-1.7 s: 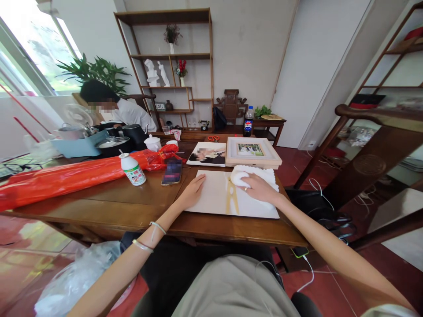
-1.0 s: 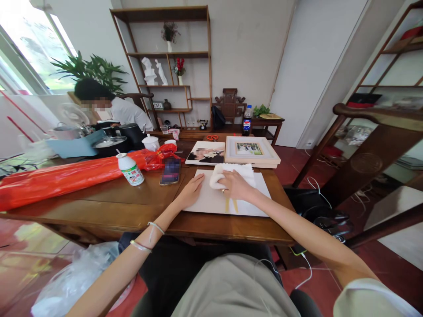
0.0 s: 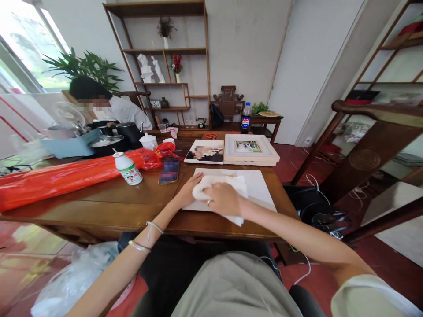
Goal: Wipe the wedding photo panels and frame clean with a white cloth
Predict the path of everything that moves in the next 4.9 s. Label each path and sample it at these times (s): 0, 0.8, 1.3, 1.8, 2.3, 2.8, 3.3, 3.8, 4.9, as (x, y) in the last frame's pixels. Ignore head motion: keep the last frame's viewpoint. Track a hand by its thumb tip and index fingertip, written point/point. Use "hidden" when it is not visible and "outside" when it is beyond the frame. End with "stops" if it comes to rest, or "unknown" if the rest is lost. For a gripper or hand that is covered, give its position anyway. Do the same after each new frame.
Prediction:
white cloth: (220, 193) (221, 167) (261, 181) (256, 179) (258, 195) (255, 177) (258, 186) (258, 185) (259, 189)
right hand: (207, 200)/(205, 197) (208, 166)/(210, 166) (253, 188)/(251, 189) (251, 188)/(245, 184) (266, 212)/(256, 215) (258, 189)/(248, 189) (259, 203)/(250, 202) (258, 200)/(248, 198) (262, 210)/(251, 208)

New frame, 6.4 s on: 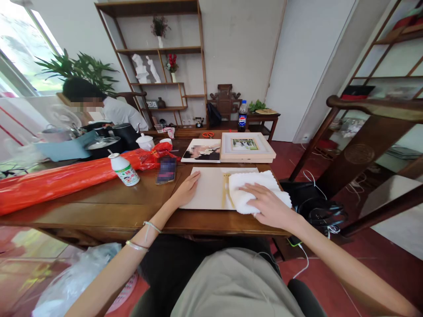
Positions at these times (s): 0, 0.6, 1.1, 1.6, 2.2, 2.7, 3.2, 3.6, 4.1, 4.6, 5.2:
white cloth: (256, 191) (252, 179) (250, 172) (230, 170) (252, 173) (215, 199) (222, 172) (226, 193) (228, 192) (218, 170) (218, 167)
right hand: (258, 210)/(247, 208) (247, 192)/(240, 190) (241, 181)/(239, 182) (217, 172)/(218, 172) (238, 172)/(240, 173) (204, 217)/(201, 212) (212, 182)/(209, 180) (220, 214)/(214, 208) (221, 213)/(217, 209) (206, 169)/(207, 170) (206, 169)/(209, 170)

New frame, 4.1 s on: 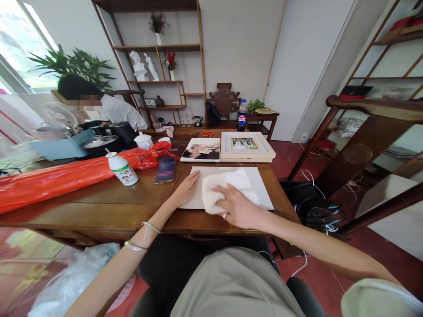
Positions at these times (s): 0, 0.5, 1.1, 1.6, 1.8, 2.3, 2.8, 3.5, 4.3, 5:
white cloth: (228, 191) (218, 169) (217, 166) (258, 178) (259, 204) (249, 169) (254, 195) (256, 195) (258, 197) (250, 176)
right hand: (221, 213)/(217, 209) (205, 168)/(206, 169) (206, 169)/(209, 169) (251, 192)/(247, 191) (258, 226)/(251, 226) (239, 180)/(238, 177) (253, 214)/(246, 210) (260, 212)/(251, 211) (263, 215)/(253, 215) (244, 184)/(240, 185)

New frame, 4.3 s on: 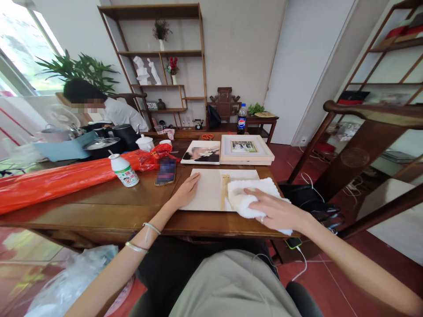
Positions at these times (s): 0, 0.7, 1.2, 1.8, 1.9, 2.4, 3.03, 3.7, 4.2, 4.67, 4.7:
white cloth: (256, 199) (249, 179) (249, 183) (239, 197) (239, 193) (236, 185) (232, 178) (225, 176) (217, 194) (214, 205) (214, 207)
right hand: (261, 217)/(252, 217) (243, 187)/(240, 187) (240, 187)/(241, 187) (239, 219)/(228, 214) (238, 211)/(234, 208) (235, 197)/(230, 193) (228, 191)/(220, 187) (221, 184)/(212, 181) (209, 211)/(200, 204) (202, 224)/(197, 219) (202, 228)/(196, 223)

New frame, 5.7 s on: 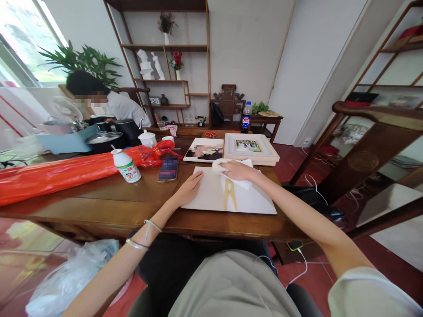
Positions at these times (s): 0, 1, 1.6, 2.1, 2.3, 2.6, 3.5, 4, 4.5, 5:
white cloth: (233, 170) (254, 175) (259, 193) (254, 182) (261, 202) (253, 185) (241, 179) (237, 199) (226, 175) (223, 179)
right hand: (225, 171)/(221, 171) (247, 185)/(243, 182) (254, 206)/(254, 204) (244, 187)/(245, 188) (259, 212)/(251, 213) (243, 188)/(241, 187) (229, 189)/(229, 185) (237, 220)/(225, 214) (217, 189)/(211, 183) (214, 193)/(206, 186)

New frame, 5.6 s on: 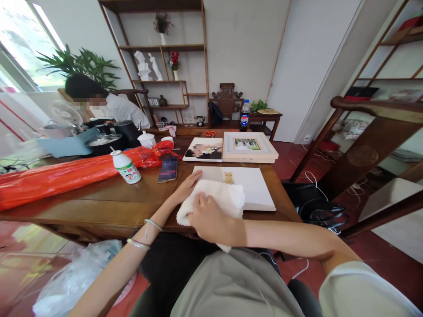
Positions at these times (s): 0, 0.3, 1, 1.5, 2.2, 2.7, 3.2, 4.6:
white cloth: (211, 203) (221, 175) (226, 167) (265, 183) (251, 173) (254, 188) (250, 178) (233, 177)
right hand: (194, 221)/(195, 217) (211, 186)/(207, 182) (218, 168)/(214, 167) (261, 190)/(252, 188) (241, 181)/(239, 179) (248, 196)/(246, 194) (240, 191)/(237, 188) (230, 187)/(221, 180)

